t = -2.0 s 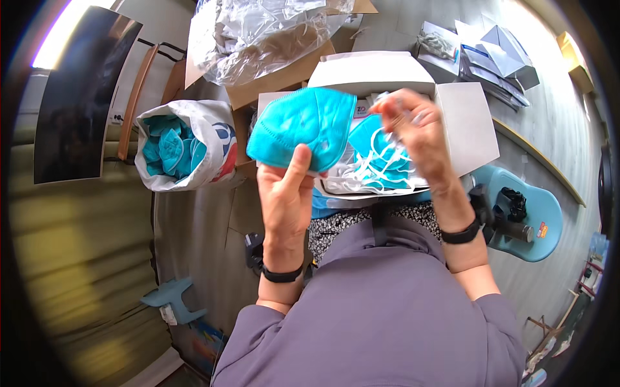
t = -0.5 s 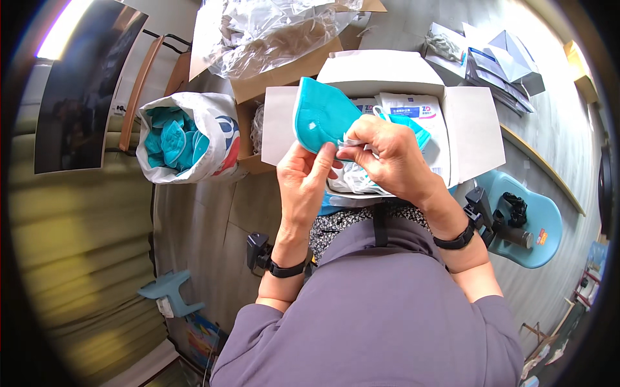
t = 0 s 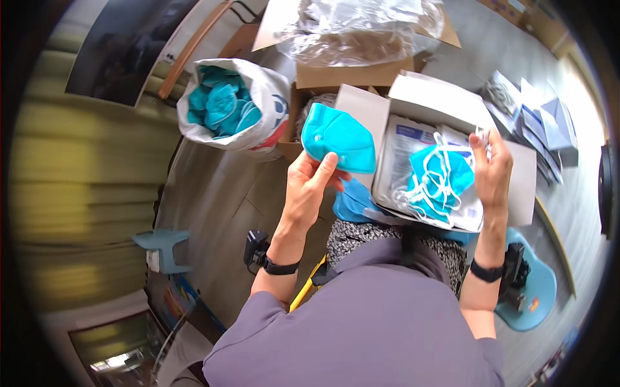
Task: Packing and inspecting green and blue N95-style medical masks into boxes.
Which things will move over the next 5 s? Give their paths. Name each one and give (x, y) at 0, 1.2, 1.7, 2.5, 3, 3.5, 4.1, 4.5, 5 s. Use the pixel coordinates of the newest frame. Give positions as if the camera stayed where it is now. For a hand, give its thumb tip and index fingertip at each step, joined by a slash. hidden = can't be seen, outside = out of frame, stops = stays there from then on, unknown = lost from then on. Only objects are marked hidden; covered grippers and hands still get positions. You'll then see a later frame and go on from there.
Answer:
teal folded mask: (443, 172) (428, 135) (442, 132) (397, 134) (398, 157) (405, 143) (416, 142) (377, 166) (384, 135)
bunch of white elastic straps: (481, 140) (525, 164) (462, 169) (452, 167) (477, 168) (471, 163) (442, 166) (508, 151) (420, 170)
left hand: (329, 154)/(333, 153) (410, 136)/(406, 125) (435, 151)/(428, 145) (416, 159)/(418, 160) (414, 178)/(417, 174) (396, 153)/(409, 164) (405, 162)/(400, 161) (361, 164)/(358, 167) (382, 147)/(386, 142)
right hand: (476, 134)/(482, 145) (502, 151)/(501, 157) (436, 171)/(443, 165) (428, 167)/(431, 163) (453, 158)/(451, 160) (443, 154)/(433, 160) (414, 162)/(419, 162) (485, 140)/(484, 143) (407, 166)/(407, 162)

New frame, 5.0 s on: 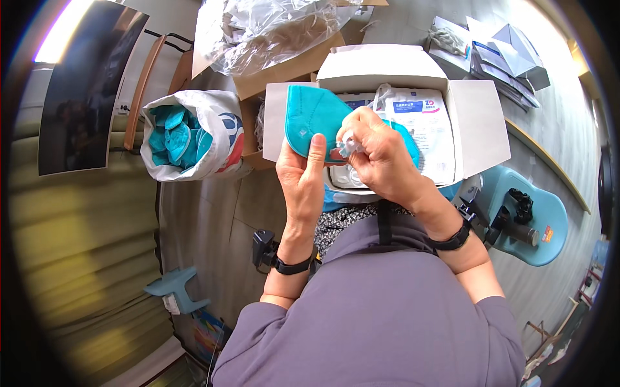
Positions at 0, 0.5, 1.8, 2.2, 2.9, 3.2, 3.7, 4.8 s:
teal folded mask: (315, 121) (309, 140) hidden hidden hidden hidden hidden hidden
teal folded mask: (405, 145) (405, 145) (386, 160) (354, 124) (310, 117) (331, 115) (316, 133) (318, 145)
bunch of white elastic straps: (349, 146) (366, 146) (404, 109) stops
left hand: (314, 134)/(319, 128) (328, 153)/(329, 151) (365, 136)/(361, 119) (348, 123)/(336, 111) (283, 133)/(292, 143) (338, 138)/(327, 135) (286, 152)/(291, 126) (306, 169)/(304, 168)
right hand: (348, 144)/(345, 140) (364, 134)/(370, 134) (435, 124)/(426, 98) (367, 162)/(373, 154) (395, 122)/(402, 116) (358, 153)/(362, 143) (400, 118)/(401, 85) (429, 100)/(427, 98)

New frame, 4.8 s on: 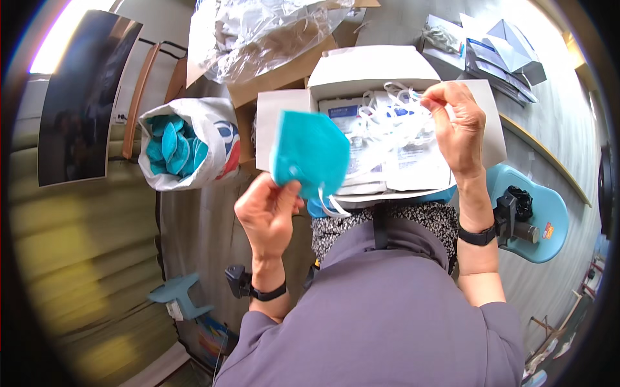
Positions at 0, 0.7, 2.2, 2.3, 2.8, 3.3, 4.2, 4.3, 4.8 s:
teal folded mask: (310, 154) (311, 139) hidden hidden hidden hidden hidden hidden hidden
bunch of white elastic straps: (389, 118) (389, 118) (256, 81) (253, 104) (251, 114) hidden hidden hidden hidden
stack of white plastic mask packets: (417, 160) (417, 160) (417, 160) (417, 160) (417, 160) (428, 156) (415, 142) (413, 140) (393, 146)
left hand: (299, 178)/(297, 177) (318, 162)/(305, 159) (195, 96)/(263, 69) (219, 87)/(258, 76) (249, 111)/(229, 97) (381, 76)/(367, 70) (412, 112)/(401, 109) (409, 110)/(399, 99) (414, 148)/(407, 116)
right hand: (422, 104)/(420, 102) (334, 182)/(340, 183) (252, 98)/(234, 84) (261, 119)/(236, 105) (396, 115)/(405, 99) (407, 135)/(420, 94) (416, 127)/(427, 99) (426, 119)/(431, 99) (430, 131)/(439, 116)

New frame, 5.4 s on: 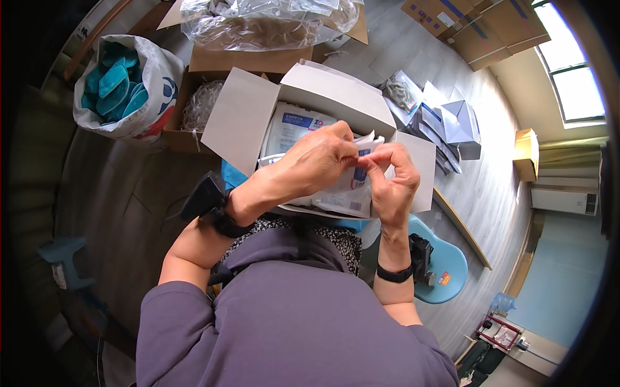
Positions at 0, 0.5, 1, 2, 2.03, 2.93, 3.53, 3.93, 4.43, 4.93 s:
stack of white plastic mask packets: (334, 164) (324, 161) (328, 162) (316, 153) (316, 152) (328, 167) (312, 162) (319, 200) (290, 143) (320, 145)
left hand: (354, 162)/(350, 160) (351, 153)/(350, 147) (341, 161)/(343, 149) (337, 134)/(338, 129) (337, 131)/(339, 126) (348, 153)/(349, 145) (348, 154)/(350, 152) (328, 179)/(346, 171) (304, 99)/(293, 101) (309, 110)/(299, 124)
right hand: (365, 156)/(369, 159) (366, 115)/(370, 122) (360, 141)/(375, 132) (353, 120)/(355, 125) (353, 112)/(356, 119) (360, 141)/(363, 136) (361, 113)/(364, 123) (369, 125)/(376, 130) (289, 191)/(312, 141) (343, 181)/(339, 157)

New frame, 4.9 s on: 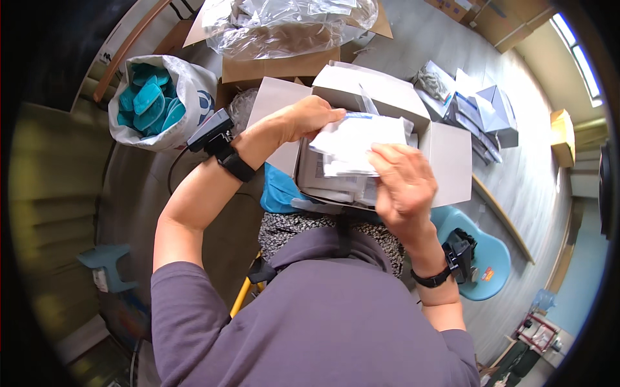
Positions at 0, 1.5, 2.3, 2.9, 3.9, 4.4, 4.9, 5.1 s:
stack of white plastic mask packets: (358, 143) (458, 130) (450, 68) (303, 0) stops
teal folded mask: hidden (383, 143) (378, 141) (363, 127) (418, 129) (429, 131) (470, 139) (449, 143)
teal folded mask: hidden (338, 169) (338, 168) (315, 158) (382, 147) stops
bright blue-teal folded mask: hidden (346, 196) (360, 202) (349, 193) (357, 189) stops
white elastic strap: hidden hidden hidden hidden (392, 127) (403, 127) (391, 117) (378, 119)
left hand: (344, 110)/(337, 125) (357, 96)/(370, 101) (356, 133)/(346, 133) (338, 126)/(330, 126) (379, 127)/(377, 100) (398, 139)/(395, 127) (346, 126)/(354, 132) (326, 88)/(339, 114)
right hand: (382, 177)/(376, 153) (487, 157)/(485, 144) (475, 78)/(465, 85) outside (446, 123)/(444, 116) (450, 116)/(453, 107) (475, 113)/(475, 106) (456, 119)/(456, 108)

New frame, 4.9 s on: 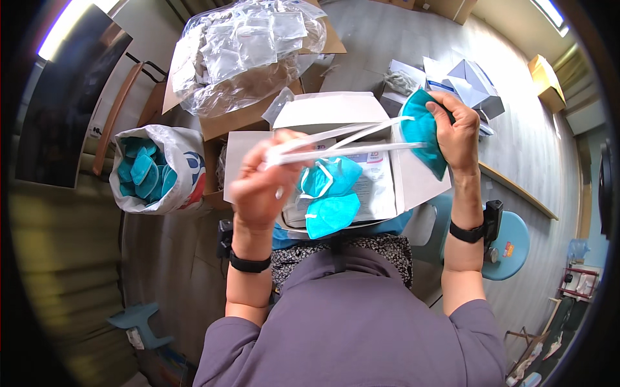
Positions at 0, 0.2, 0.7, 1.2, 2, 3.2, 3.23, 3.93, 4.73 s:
teal folded mask: (424, 133) (405, 144) (362, 180) (364, 186) (390, 180) (390, 180) (390, 180) hidden hidden
teal folded mask: (331, 177) (331, 177) (331, 177) (331, 177) (336, 183) (384, 134) (380, 136) (330, 182) (359, 158)
white elastic strap: (334, 143) (325, 148) (352, 172) (386, 191) (403, 123) (418, 101) (414, 103) (341, 165) (398, 148)
left hand: (284, 171)/(295, 172) (258, 145)/(276, 162) (354, 166)/(355, 186) (326, 209)/(315, 238) (341, 165)/(345, 160) (219, 156)/(233, 154) (211, 157)/(226, 153) (326, 157)/(327, 163) (315, 186)/(302, 205)
right hand: (428, 103)/(426, 95) (413, 115)/(410, 104) (352, 175)/(355, 176) (434, 157)/(436, 165) (402, 138)/(389, 117) (402, 96)/(408, 108) (399, 99)/(405, 111) (326, 162)/(319, 168) (378, 141)/(404, 158)

